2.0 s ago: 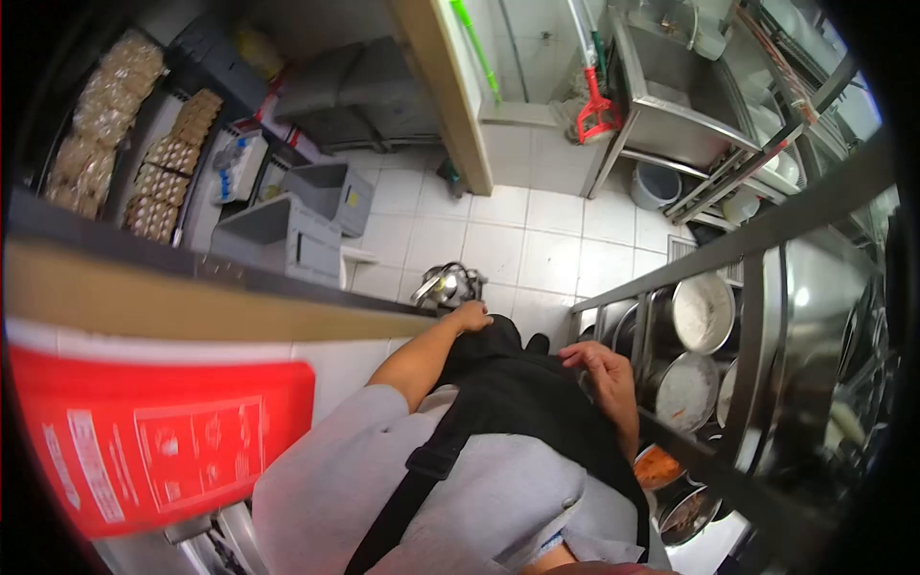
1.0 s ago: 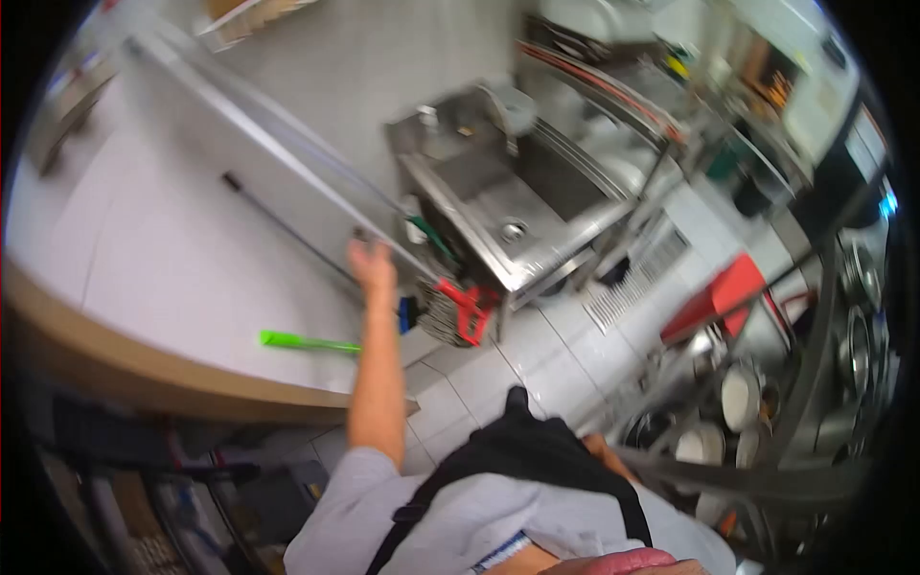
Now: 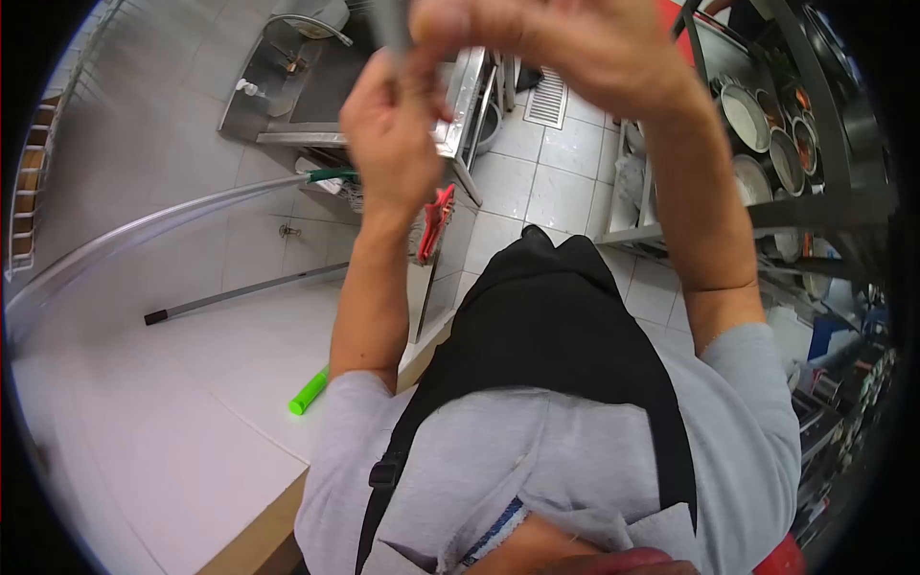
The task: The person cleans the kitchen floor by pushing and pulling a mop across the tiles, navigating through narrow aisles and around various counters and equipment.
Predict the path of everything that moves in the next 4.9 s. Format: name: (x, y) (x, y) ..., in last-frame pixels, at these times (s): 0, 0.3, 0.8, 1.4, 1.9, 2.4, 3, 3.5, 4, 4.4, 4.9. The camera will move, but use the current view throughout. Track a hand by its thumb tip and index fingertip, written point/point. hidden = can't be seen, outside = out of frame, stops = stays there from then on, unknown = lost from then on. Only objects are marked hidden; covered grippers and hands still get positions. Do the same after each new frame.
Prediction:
string mop with silver handle and red clamp: (407, 89) (586, 114) (811, 233) (728, 308) (669, 185) (684, 206) (667, 213) (644, 411) (630, 354) (614, 431) (644, 333)
left hand: (420, 54)/(438, 67) (713, 65)/(689, 102) (744, 209)/(716, 193) (682, 289)/(686, 284) (634, 180)/(645, 173) (661, 240)/(651, 231) (650, 223)/(640, 210) (615, 385)/(617, 381) (600, 310)/(599, 301) (586, 397)/(587, 393) (622, 296)/(621, 291)

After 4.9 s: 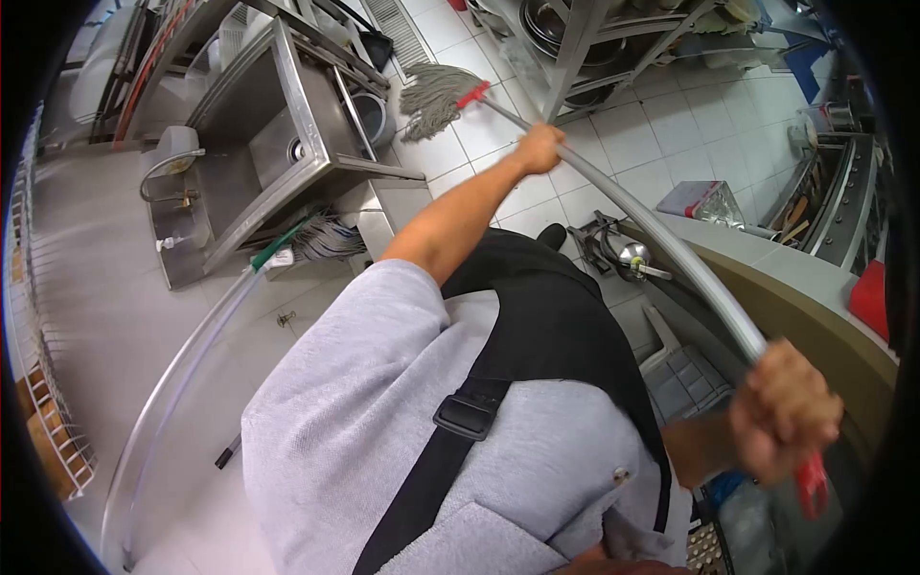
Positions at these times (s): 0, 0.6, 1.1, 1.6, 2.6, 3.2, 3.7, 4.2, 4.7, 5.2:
string mop with silver handle and red clamp: (578, 162) (564, 167) (671, 228) (662, 264) (762, 267) (723, 186) (562, 246) (429, 287) (411, 315) (499, 217)
left hand: (566, 153)/(561, 149) (551, 147)/(548, 136) (662, 228)/(650, 220) (641, 267)/(642, 261) (702, 271)/(698, 265) (685, 176)/(704, 177) (512, 248)/(522, 241) (422, 268)/(431, 271) (403, 288)/(425, 292) (485, 217)/(498, 209)
right hand: (829, 439)/(789, 429) (728, 453)/(711, 428) unknown

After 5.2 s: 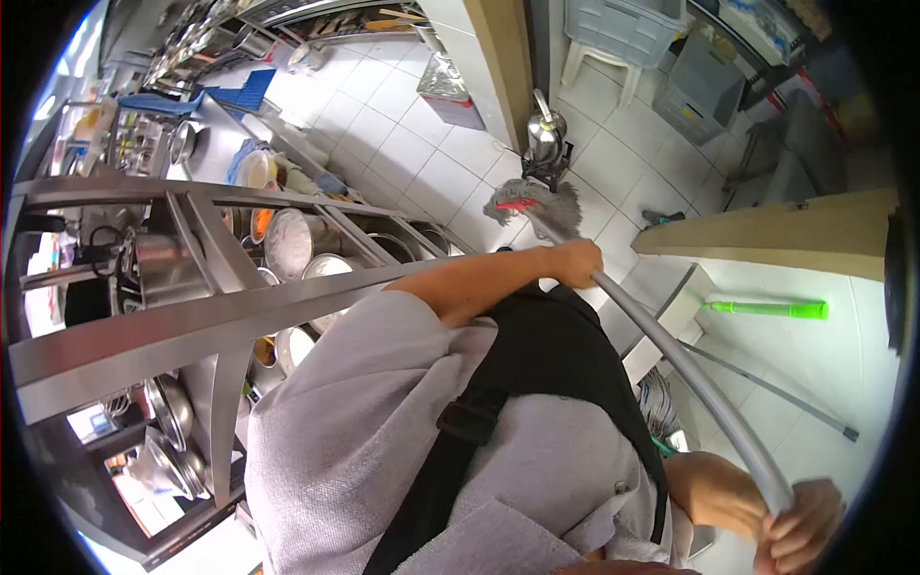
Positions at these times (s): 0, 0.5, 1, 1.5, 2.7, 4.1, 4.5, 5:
string mop with silver handle and red clamp: (609, 287) (564, 195) (417, 93) (418, 43) (276, 41) outside outside outside
left hand: (597, 285)/(585, 277) (559, 207)/(548, 203) (432, 118)/(421, 111) (469, 70)/(460, 88) (303, 59)/(293, 52) (313, 10)/(315, 12) (321, 9)/(323, 7) (335, 20)/(336, 21)

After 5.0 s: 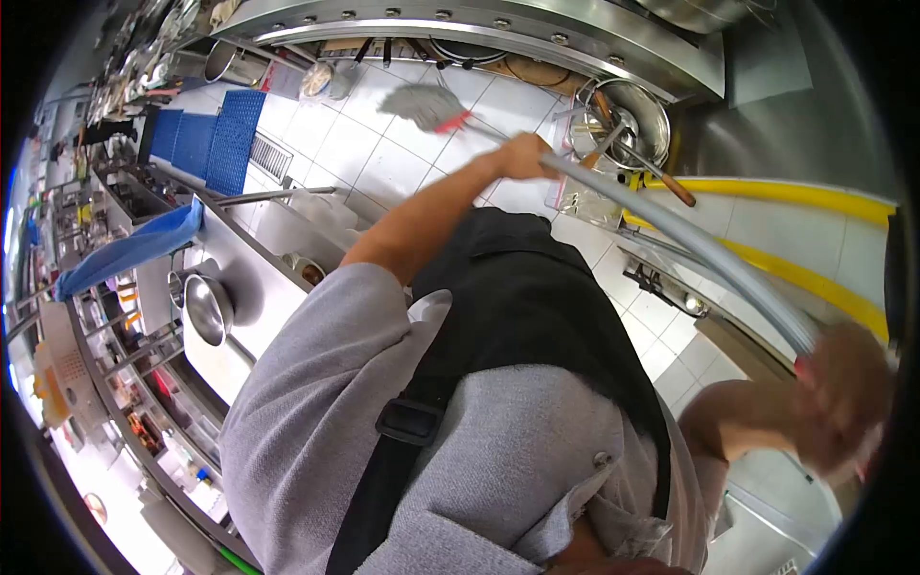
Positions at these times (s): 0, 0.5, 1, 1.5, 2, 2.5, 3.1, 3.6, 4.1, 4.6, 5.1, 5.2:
string mop with silver handle and red clamp: (566, 168) (527, 207) (329, 82) (248, 94) (225, 53) (206, 48) (180, 143) (200, 29) (210, 53) (181, 82) (146, 119) (137, 128)
left hand: (557, 181)/(543, 169) (545, 227)/(542, 220) (407, 92)/(404, 88) (311, 96)/(311, 99) (277, 60)/(275, 70) (252, 48)/(254, 49) (214, 163)/(214, 166) (250, 25)/(254, 28) (258, 67)/(260, 67) (226, 85)/(227, 88) (188, 112)/(188, 114) (174, 117)/(176, 120)

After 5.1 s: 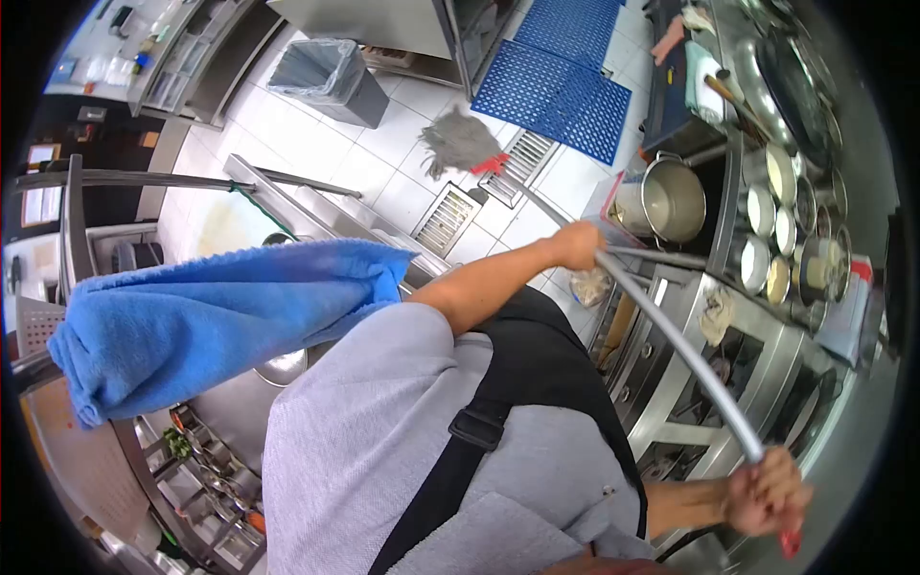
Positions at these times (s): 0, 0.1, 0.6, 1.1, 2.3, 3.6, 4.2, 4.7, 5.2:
string mop with silver handle and red clamp: (612, 269) (608, 249) (596, 135) (513, 90) (479, 6) (187, 120) (161, 86) (152, 117) (136, 105)
left hand: (592, 260)/(589, 254) (593, 251)/(588, 244) (566, 158)/(557, 151) (482, 124)/(474, 130) (519, 49)/(516, 56) (210, 142)/(208, 145) (184, 83)/(183, 89) (178, 126)/(182, 132) (160, 108)/(161, 109)
right hand: (797, 521)/(775, 509) (807, 515)/(786, 496) (835, 215)/(816, 230) (711, 37)/(711, 66) unknown

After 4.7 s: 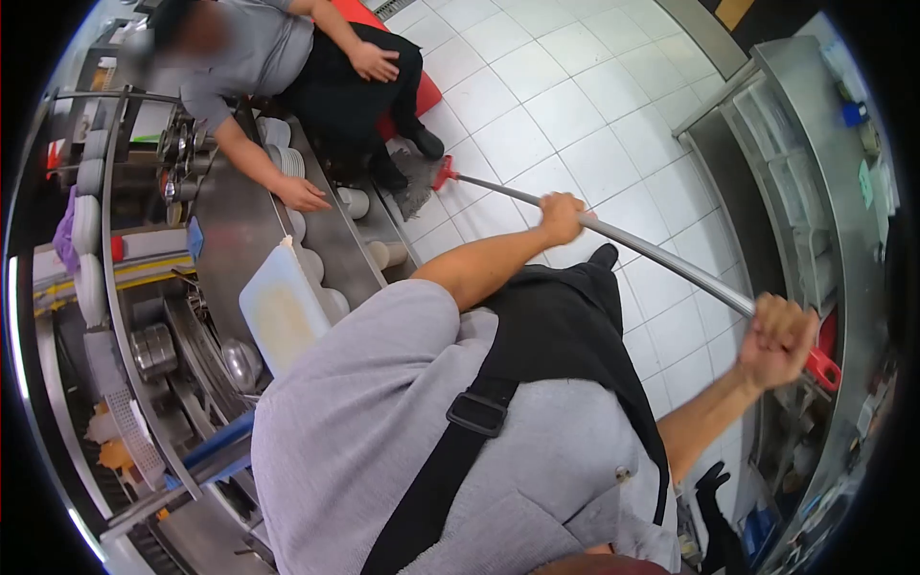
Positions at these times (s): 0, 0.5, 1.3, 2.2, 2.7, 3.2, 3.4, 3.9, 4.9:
string mop with silver handle and red clamp: (604, 230) (714, 167) outside outside outside outside outside outside outside
left hand: (594, 215)/(576, 219) (683, 180)/(680, 181) outside outside outside outside outside outside outside

